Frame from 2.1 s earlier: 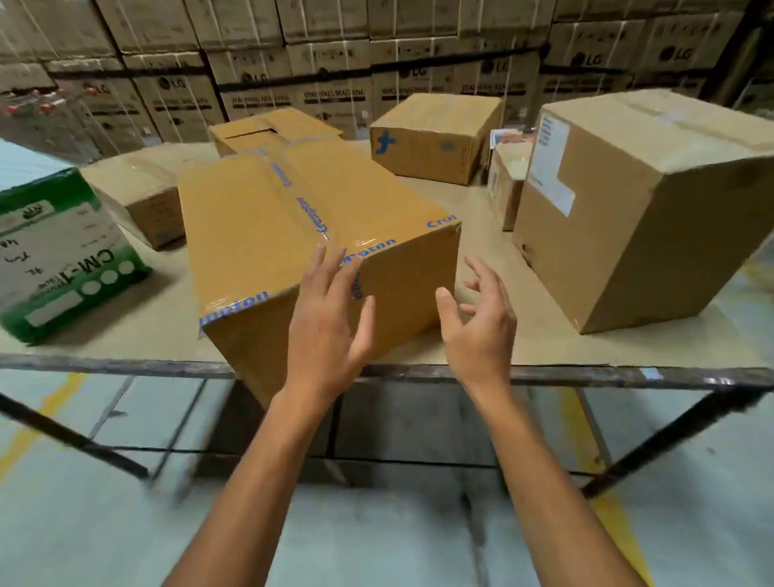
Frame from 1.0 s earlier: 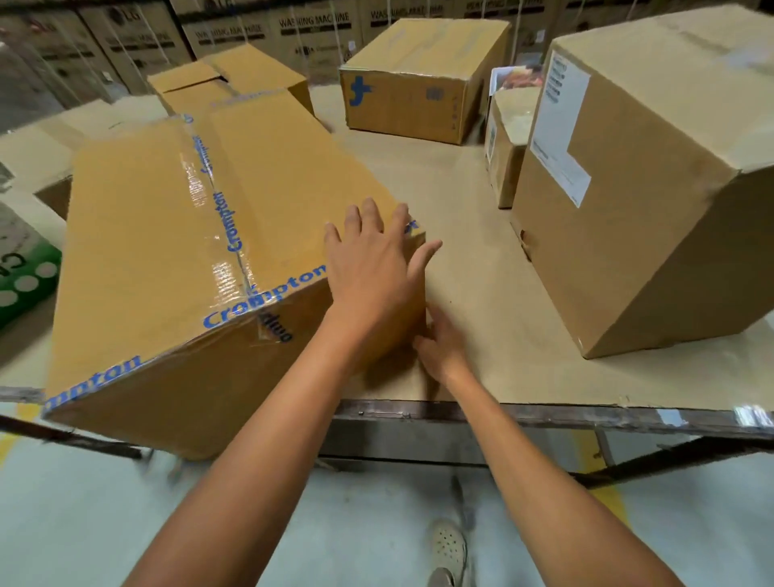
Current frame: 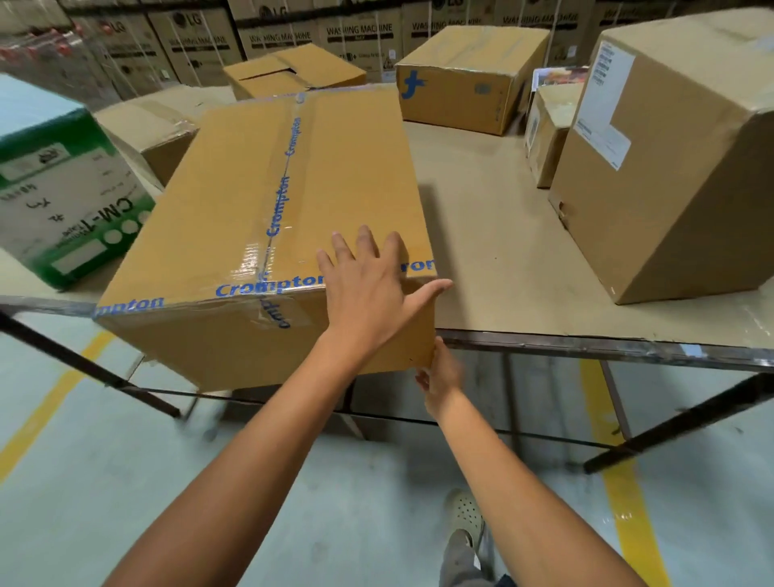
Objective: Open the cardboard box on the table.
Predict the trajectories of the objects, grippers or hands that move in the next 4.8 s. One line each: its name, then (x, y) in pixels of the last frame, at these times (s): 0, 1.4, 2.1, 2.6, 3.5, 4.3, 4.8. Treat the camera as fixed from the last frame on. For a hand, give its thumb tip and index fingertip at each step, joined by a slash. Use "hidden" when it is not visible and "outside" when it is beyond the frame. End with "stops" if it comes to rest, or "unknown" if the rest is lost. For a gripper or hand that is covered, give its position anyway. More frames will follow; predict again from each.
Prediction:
large yellow-brown Crompton cardboard box: (284, 236) (292, 220) (367, 223) (361, 230) (361, 232) (356, 241) (346, 219)
left hand: (445, 275)/(386, 249) (49, 112)/(113, 134) (206, 315)/(230, 293) (192, 242)/(214, 251) (271, 174)/(273, 167) (233, 235)/(226, 232) (269, 153)/(248, 118)
right hand: (434, 340)/(420, 346) (285, 10)/outside (272, 218)/(313, 160) (300, 251)/(312, 216) (339, 242)/(344, 239) (334, 235)/(341, 215) (368, 123)/(369, 93)

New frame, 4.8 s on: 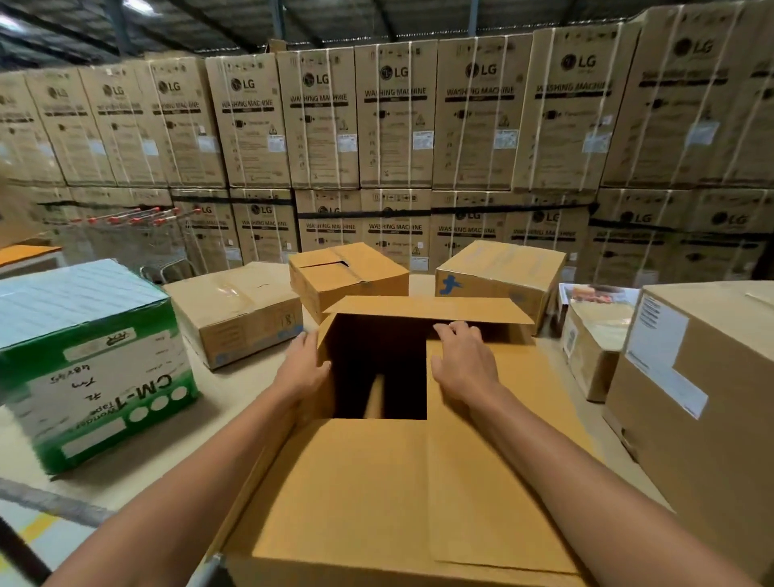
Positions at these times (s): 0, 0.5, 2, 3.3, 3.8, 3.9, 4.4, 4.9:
large yellow-brown Crompton cardboard box: (405, 448) (409, 358) (401, 407) (470, 576) (485, 513) (482, 512) (503, 508) (509, 508)
left hand: (332, 362)/(318, 327) (355, 290)/(361, 276) (350, 350)/(346, 323) (619, 445)/(618, 413) (675, 484)/(617, 447) (667, 493)/(619, 458) (599, 448)/(568, 430) (533, 407)/(511, 409)
right hand: (437, 352)/(438, 323) (445, 294)/(443, 291) (434, 334)/(448, 321) (591, 375)/(570, 334) outside (757, 514)/(742, 510) (652, 510)/(627, 480) (606, 567)/(610, 474)

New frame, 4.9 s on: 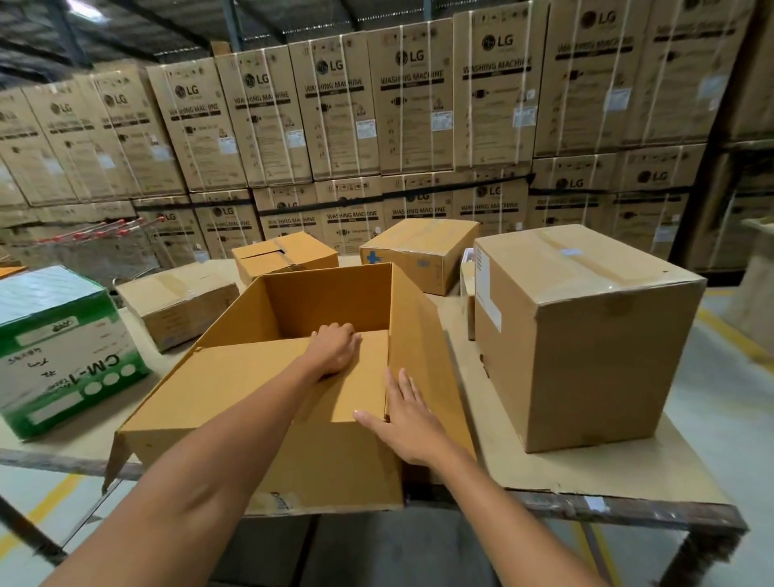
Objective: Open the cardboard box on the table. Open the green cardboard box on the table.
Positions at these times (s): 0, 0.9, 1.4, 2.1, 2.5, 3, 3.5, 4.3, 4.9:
large yellow-brown Crompton cardboard box: (302, 387) (305, 378) (299, 397) (314, 375) (319, 381) (203, 339) stops
left hand: (360, 333)/(353, 339) (307, 323)/(286, 359) (312, 529)/(301, 484) (318, 458)/(287, 404) (302, 460)/(273, 396) outside outside outside outside
right hand: (354, 411)/(387, 365) (374, 392)/(372, 375) (374, 390)/(371, 378) (378, 391)/(363, 409) (343, 396)/(345, 389) (73, 513)/(89, 468) outside outside (4, 285)/(14, 277)

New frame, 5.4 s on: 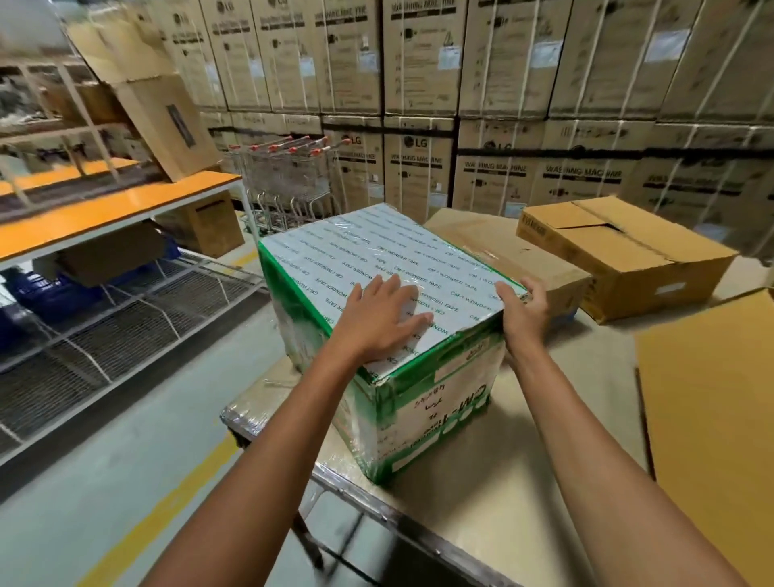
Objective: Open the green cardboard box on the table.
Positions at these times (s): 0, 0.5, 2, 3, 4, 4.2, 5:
green and white CM-1 tape box: (387, 333) (361, 360) (313, 299) (368, 370) (347, 374) (354, 368) (364, 366)
left hand: (427, 313)/(415, 284) (427, 324)/(390, 324) (172, 294)/(210, 293) (267, 362)/(280, 369) (267, 269)/(266, 238) (243, 300)/(239, 272) (292, 255)/(319, 240)
right hand: (493, 283)/(511, 280) (473, 314)/(459, 319) (400, 268)/(392, 280) (276, 341)/(293, 315) (362, 327)/(368, 335) (357, 328)/(364, 334) (393, 277)/(397, 257)

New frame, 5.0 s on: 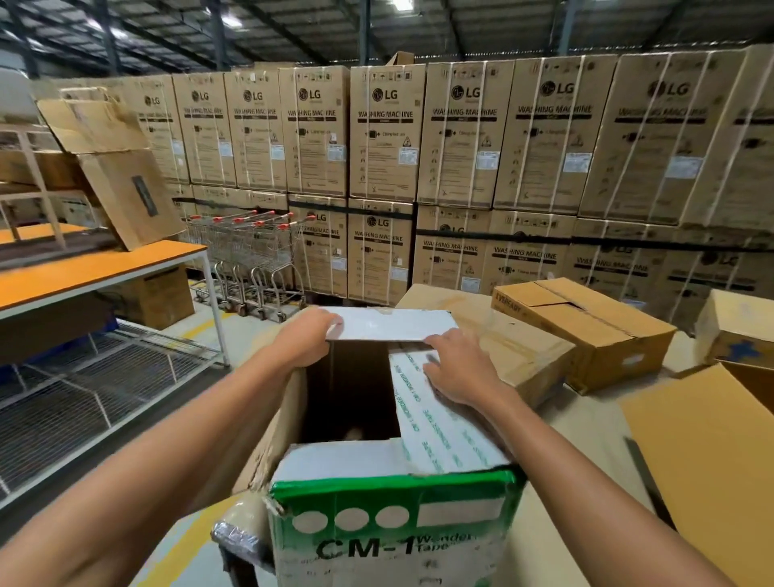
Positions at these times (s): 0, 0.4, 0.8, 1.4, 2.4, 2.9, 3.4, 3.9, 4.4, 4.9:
green and white CM-1 tape box: (387, 454) (359, 406) (353, 427) (373, 449) (390, 440) (371, 438) (361, 438) (363, 447) (354, 435) (367, 436)
left hand: (316, 338)/(341, 321) (343, 260)/(319, 226) (337, 297)/(322, 315) (348, 317)/(335, 298) (433, 444)/(412, 440) (474, 448)/(450, 471) (402, 379)/(395, 392) (460, 421)/(439, 414) (418, 515)/(390, 463) (381, 503)/(308, 471)
right hand: (427, 360)/(425, 339) (427, 295)/(431, 261) (414, 317)/(418, 319) (418, 322)/(425, 327) (467, 354)/(456, 342) (534, 424)/(531, 428) (518, 433)/(502, 403) (507, 453)/(495, 403) (498, 473)/(510, 474) (481, 474)/(533, 479)

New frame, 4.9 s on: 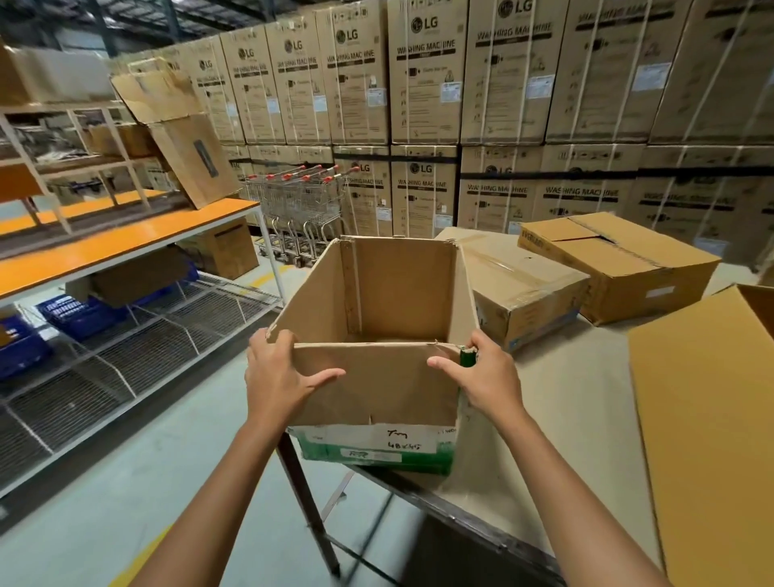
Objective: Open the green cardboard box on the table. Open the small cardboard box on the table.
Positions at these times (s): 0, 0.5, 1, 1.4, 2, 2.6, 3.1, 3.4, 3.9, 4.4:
green and white CM-1 tape box: (377, 351) (408, 352) (452, 364) (460, 362) stops
left hand: (344, 368)/(299, 350) (320, 387)/(293, 379) (351, 379)/(326, 359) (270, 413)/(259, 367) (48, 556)/(64, 510) (59, 402)/(62, 383) (146, 311)/(147, 299) (203, 274)/(207, 265) (281, 235)/(288, 227) (351, 216)/(360, 208)
right hand: (428, 356)/(470, 360) (427, 393)/(444, 388) (456, 407)/(481, 404) (367, 449)/(420, 414) (112, 581)/(177, 521) (92, 408)/(131, 380) (175, 311)/(199, 297) (220, 274)/(242, 267) (284, 237)/(301, 230) (346, 218)/(363, 214)

